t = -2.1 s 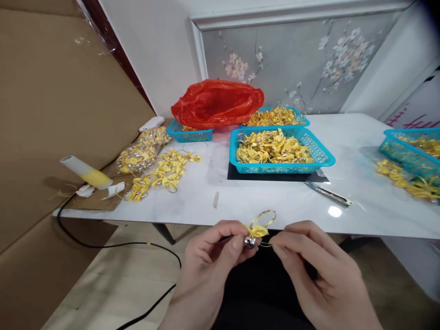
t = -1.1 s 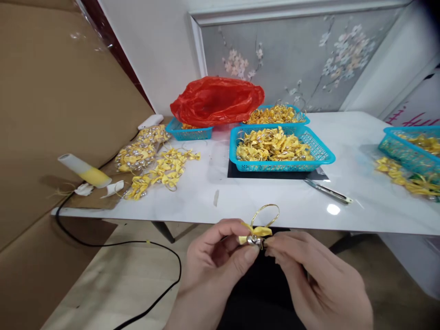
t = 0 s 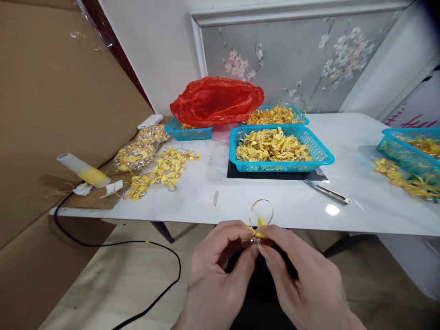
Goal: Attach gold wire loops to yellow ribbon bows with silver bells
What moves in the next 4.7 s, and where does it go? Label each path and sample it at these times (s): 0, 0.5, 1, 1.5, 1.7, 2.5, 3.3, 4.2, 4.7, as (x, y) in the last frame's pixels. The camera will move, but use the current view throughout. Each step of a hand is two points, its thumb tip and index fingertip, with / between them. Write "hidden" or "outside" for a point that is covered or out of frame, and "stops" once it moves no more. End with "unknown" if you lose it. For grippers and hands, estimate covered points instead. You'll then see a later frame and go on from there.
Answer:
yellow ribbon bow with silver bell and gold loop: (257, 233) (246, 226) (256, 239) (259, 239) (258, 238) (257, 238) (260, 242) (263, 246) (261, 248)
needle with yellow thread: hidden (256, 251) (273, 247) (273, 254) (271, 261) (267, 256) (267, 259) stops
left hand: (256, 246)/(262, 243) (249, 234)/(244, 227) (253, 246)/(251, 243) (255, 247)/(251, 242) (255, 246)/(253, 240) (250, 250)/(254, 240) (248, 256)/(260, 255) (250, 258)/(266, 256) (253, 257)/(263, 256)
right hand: (268, 245)/(257, 237) (294, 267)/(286, 281) (295, 249)/(281, 244) (300, 245)/(283, 230) (300, 263)/(278, 261) (284, 251)/(268, 243) (280, 249)/(268, 252) (276, 256)/(263, 255) (274, 253)/(275, 253)

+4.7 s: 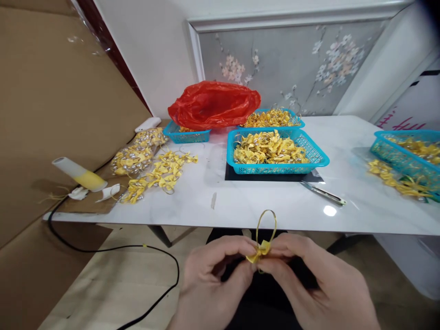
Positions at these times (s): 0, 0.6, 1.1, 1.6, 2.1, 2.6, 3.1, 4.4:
yellow ribbon bow with silver bell and gold loop: (260, 250) (270, 277) (271, 277) (272, 280) (277, 281) (279, 279) (270, 274) (258, 209)
needle with yellow thread: (265, 265) (268, 264) (280, 240) (280, 241) (277, 243) (282, 241) hidden hidden
left hand: (252, 259)/(262, 258) (273, 279)/(261, 263) (275, 292)/(267, 260) (275, 291)/(271, 266) (284, 312)/(273, 272) (291, 305)/(281, 279) (270, 292)/(272, 226) (260, 208)/(256, 192)
right hand: (273, 255)/(273, 255) (265, 259)/(264, 261) (285, 214)/(286, 218) (320, 199)/(320, 208) (302, 196)/(303, 206) (313, 189)/(313, 198) (270, 264)/(260, 263) (263, 197)/(265, 208)

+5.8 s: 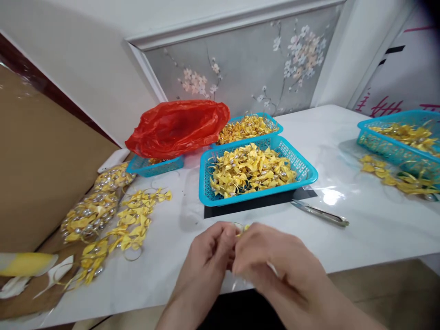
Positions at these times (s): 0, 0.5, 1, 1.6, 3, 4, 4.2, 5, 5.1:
yellow ribbon bow with silver bell and gold loop: (241, 231) (247, 230) (248, 232) (245, 233) (245, 231) (241, 236) (239, 240) (248, 239) (248, 240)
left hand: (238, 227)/(243, 246) (236, 231)/(245, 238) (243, 228)/(247, 241) (242, 229)/(243, 245) (237, 230)/(240, 242) (239, 232)/(239, 248) (234, 228)/(235, 244) stops
right hand: (242, 262)/(235, 291) (266, 218)/(260, 226) (263, 227)/(249, 231) (257, 238)/(249, 243) (260, 235)/(249, 235) (255, 237)/(243, 242) (263, 240)/(243, 242) (254, 223)/(255, 238) (255, 225)/(259, 240)

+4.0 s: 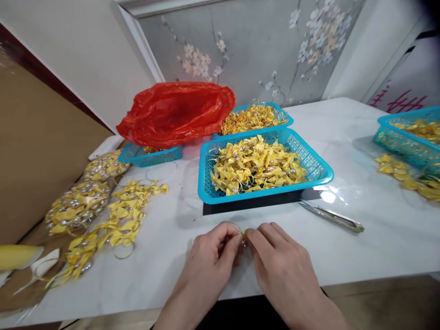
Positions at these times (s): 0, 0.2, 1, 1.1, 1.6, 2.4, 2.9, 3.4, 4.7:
yellow ribbon bow with silver bell and gold loop: (243, 237) (241, 242) (252, 242) (252, 243) (257, 243) (246, 244) (254, 255) (250, 267) (230, 250)
left hand: (241, 233)/(241, 251) (236, 228)/(236, 246) (237, 230)/(237, 246) (236, 230)/(234, 248) (230, 235)/(226, 253) (232, 251)/(243, 261) (244, 255)/(244, 242) (268, 285)/(262, 298) (239, 250)/(227, 232)
right hand: (259, 239)/(245, 243) (267, 242)/(245, 244) (259, 225)/(259, 241) (260, 226)/(263, 243) (281, 216)/(284, 226) (261, 231)/(262, 245) (257, 246)/(264, 260) (251, 253)/(254, 264) (304, 229)/(296, 223)

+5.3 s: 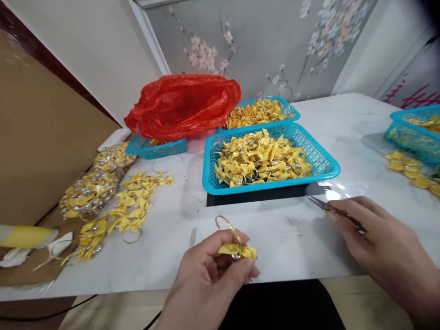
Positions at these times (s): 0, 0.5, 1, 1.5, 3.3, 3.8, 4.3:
yellow ribbon bow with silver bell and gold loop: (238, 250) (237, 253) (239, 259) (242, 262) (213, 265) (168, 288) (145, 287)
metal thread snips: (335, 212) (268, 263) (267, 268) (273, 268) (297, 240) stops
left hand: (257, 253)/(250, 243) (257, 258)/(249, 247) (265, 269)/(257, 255) (268, 275)/(260, 261) (209, 266)/(206, 255) (149, 295)/(141, 308) (91, 329)/(98, 294)
right hand: (332, 216)/(324, 211) (280, 273)/(264, 255) (277, 275)/(263, 256) (283, 272)/(270, 257) unknown

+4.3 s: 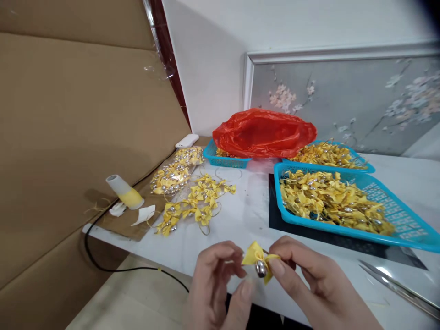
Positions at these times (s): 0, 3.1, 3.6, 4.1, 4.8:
needle with yellow thread: hidden hidden hidden (344, 284) (373, 270)
left hand: (250, 272)/(236, 249) (145, 220)/(141, 211) (150, 218)/(146, 211) (276, 247)/(276, 241) (362, 282)/(346, 299)

